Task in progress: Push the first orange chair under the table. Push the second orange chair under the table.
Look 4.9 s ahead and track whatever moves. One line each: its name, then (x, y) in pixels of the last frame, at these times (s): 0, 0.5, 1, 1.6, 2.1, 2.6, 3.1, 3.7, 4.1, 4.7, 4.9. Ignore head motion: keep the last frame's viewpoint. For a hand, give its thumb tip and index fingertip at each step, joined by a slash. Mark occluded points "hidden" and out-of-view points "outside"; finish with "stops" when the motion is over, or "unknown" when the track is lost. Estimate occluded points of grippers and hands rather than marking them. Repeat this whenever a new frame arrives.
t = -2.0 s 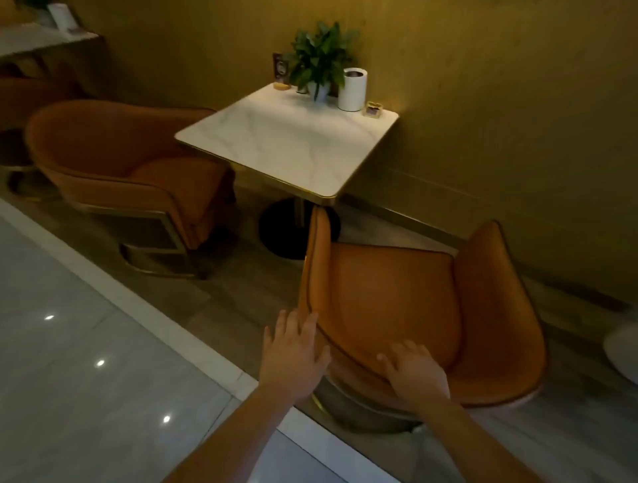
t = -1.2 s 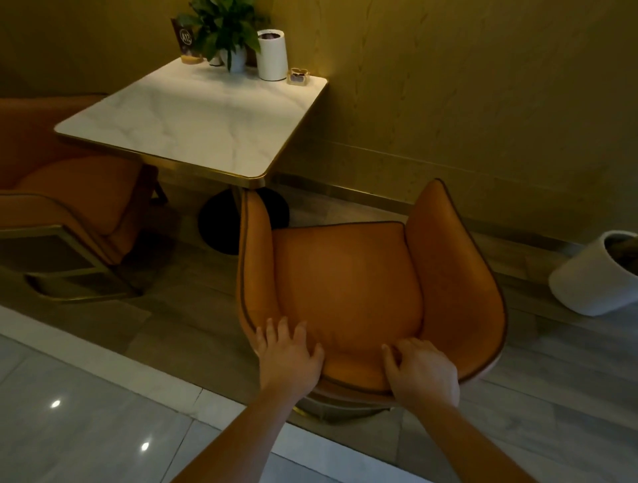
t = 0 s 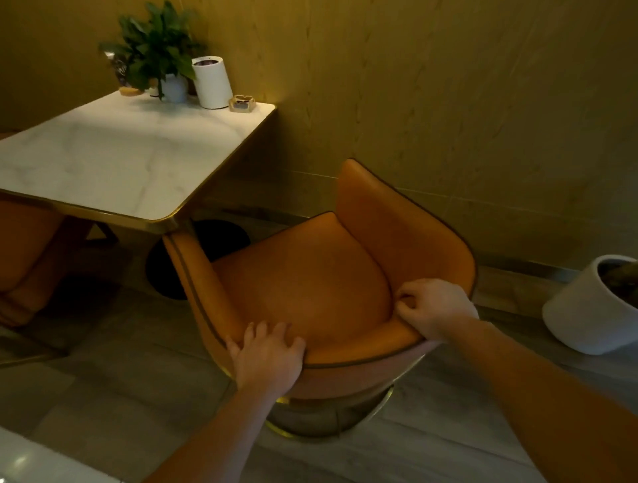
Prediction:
orange armchair: (321, 294) (325, 283) (333, 269) (341, 247) (338, 237) (334, 240) (335, 240) (341, 233) (336, 224) stops
left hand: (298, 333)/(290, 318) (317, 316)/(307, 305) (299, 293)/(285, 286) (334, 261)/(319, 251) (339, 241)/(326, 235) (338, 241)/(325, 234) (339, 240)/(320, 237) (340, 208)/(315, 200) (279, 186)/(242, 168) (19, 252)/outside outside
right hand: (392, 298)/(392, 299) (398, 278)/(403, 284) (416, 254)/(421, 253) (431, 210)/(430, 211) (426, 190)/(428, 195) (425, 190)/(425, 189) (425, 188)/(428, 182) (423, 174)/(422, 173) (372, 154)/(362, 141) (187, 169)/(185, 157) (100, 179)/(110, 167)

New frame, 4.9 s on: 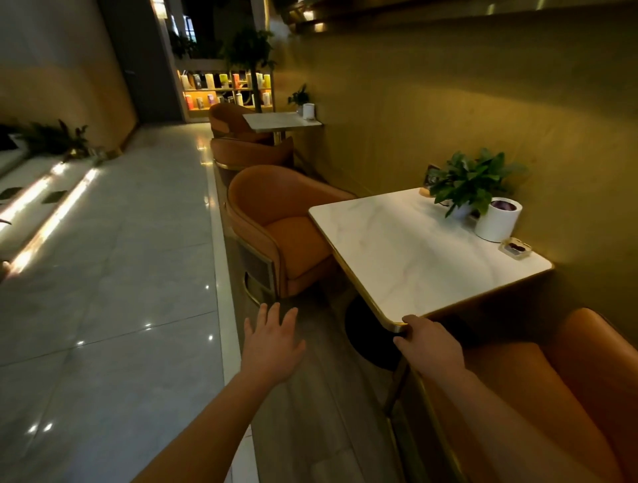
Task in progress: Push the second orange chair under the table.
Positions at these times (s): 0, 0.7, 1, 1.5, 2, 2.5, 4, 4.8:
orange armchair: (282, 229) (282, 229) (282, 229) (282, 229) (282, 229) (280, 219) (302, 215) (323, 207)
left hand: (302, 332)/(291, 300) (239, 243)/(228, 227) (229, 225)/(221, 211) (209, 191)/(208, 182) (223, 186)/(225, 180) (235, 188)/(240, 189) (262, 187)/(267, 186) (289, 178)/(293, 178)
right hand: (392, 330)/(399, 318) (292, 234)/(300, 226) (275, 222)/(282, 220) (245, 202)/(255, 201) (249, 203)/(259, 206) (249, 208)/(252, 218) (275, 203)/(274, 210) (299, 193)/(299, 198)

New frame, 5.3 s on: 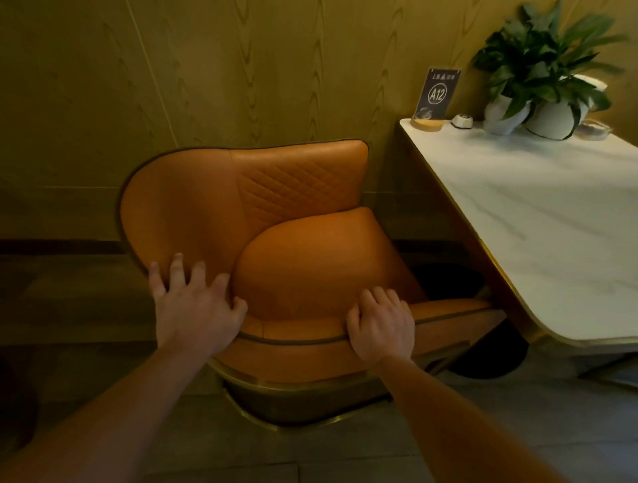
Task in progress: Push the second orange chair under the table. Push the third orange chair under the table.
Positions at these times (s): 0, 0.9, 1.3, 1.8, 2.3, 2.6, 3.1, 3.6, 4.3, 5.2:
orange armchair: (287, 269) (290, 258) (301, 257) (310, 253) stops
left hand: (240, 297)/(221, 289) (233, 267)/(219, 262) (236, 276)/(221, 254) (121, 361)/(100, 284) unknown
right hand: (355, 304)/(359, 315) (341, 281)/(346, 295) (335, 281)/(344, 288) (287, 313)/(298, 285) outside unknown

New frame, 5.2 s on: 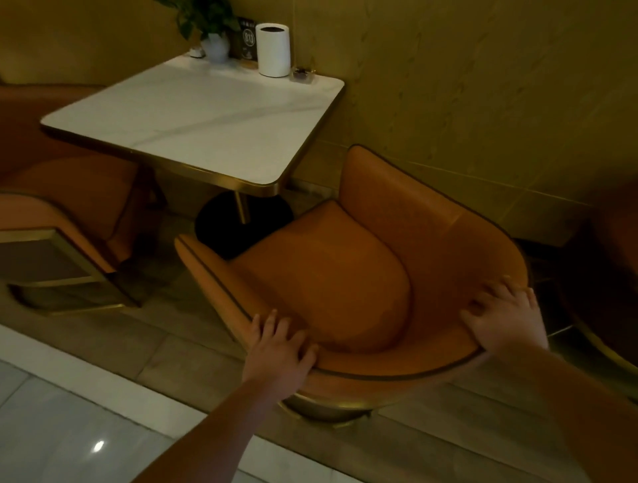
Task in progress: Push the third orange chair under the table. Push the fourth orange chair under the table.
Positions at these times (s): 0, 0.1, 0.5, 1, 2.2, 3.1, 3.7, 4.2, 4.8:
orange armchair: (344, 284) (345, 281) (345, 282) (367, 267) (388, 224) (394, 205) (400, 198) (371, 206) (371, 206)
left hand: (314, 344)/(308, 333) (319, 337)/(311, 331) (325, 334)/(319, 340) (365, 302)/(356, 310) (404, 232)/(393, 241) (404, 210)/(392, 217) (413, 208)/(395, 207) (423, 175)/(408, 146) (282, 170)/(248, 125)
right hand: (458, 304)/(466, 292) (462, 300)/(471, 289) (472, 289)/(478, 271) (496, 261)/(497, 251) (504, 188)/(507, 192) (458, 185)/(461, 181) (462, 181)/(464, 187) (471, 162)/(465, 153) (346, 118)/(335, 109)

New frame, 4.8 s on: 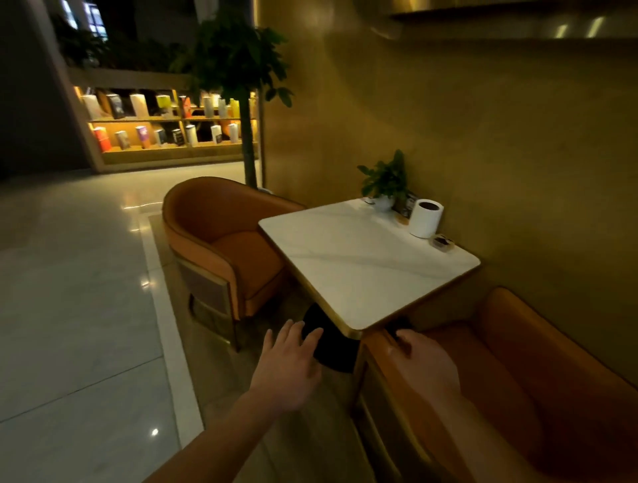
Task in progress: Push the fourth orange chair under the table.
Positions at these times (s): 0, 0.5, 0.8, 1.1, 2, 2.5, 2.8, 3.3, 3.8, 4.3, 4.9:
orange armchair: (227, 247) (227, 247) (227, 247) (227, 247) (227, 247) (227, 247) (227, 247) (235, 239) (234, 241) (241, 241) (257, 238)
left hand: (323, 359)/(320, 320) (186, 315)/(189, 282) (163, 275)/(164, 249) (167, 240)/(167, 219) (131, 200)/(140, 189) (151, 195)/(161, 189) (162, 193)/(173, 192) (174, 196)/(182, 200) (178, 199)/(186, 201) (188, 198)/(196, 198) (212, 191)/(221, 190)
right hand: (393, 341)/(394, 327) (258, 298)/(271, 287) (228, 263)/(241, 253) (221, 232)/(233, 227) (166, 211)/(177, 212) (176, 210)/(184, 213) (178, 213)/(189, 216) (181, 219)/(185, 231) (184, 222)/(187, 231) (195, 217)/(196, 224) (218, 211)/(217, 216)

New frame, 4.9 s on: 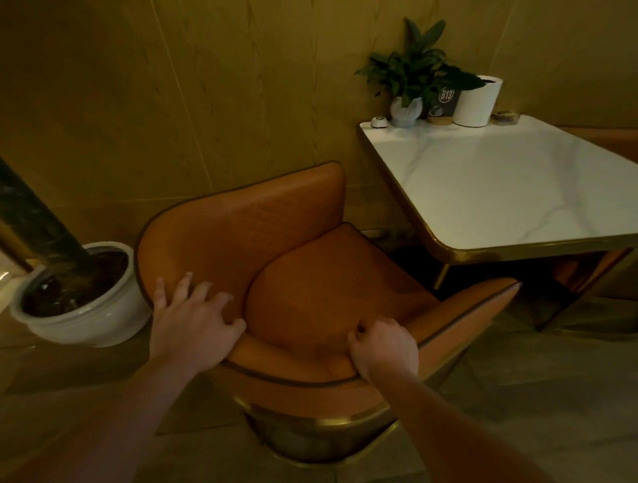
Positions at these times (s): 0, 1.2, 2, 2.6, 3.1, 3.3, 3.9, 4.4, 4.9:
orange armchair: (311, 304) (301, 261) (302, 259) (295, 252) (294, 250) (294, 250) (294, 250) (281, 251) (285, 256)
left hand: (244, 309)/(232, 287) (239, 228)/(232, 218) (238, 225)/(231, 221) (198, 197)/(206, 185) (190, 167)/(199, 158) (203, 163)/(210, 155) (227, 174)/(235, 171) (226, 173)/(238, 167) (244, 176)/(256, 168)
right hand: (351, 323)/(357, 338) (321, 246)/(324, 255) (321, 250)/(325, 257) (288, 221)/(294, 226) (274, 192)/(288, 193) (288, 188)/(300, 193) (291, 228)/(303, 232) (271, 240)/(288, 248) (309, 244)/(334, 239)

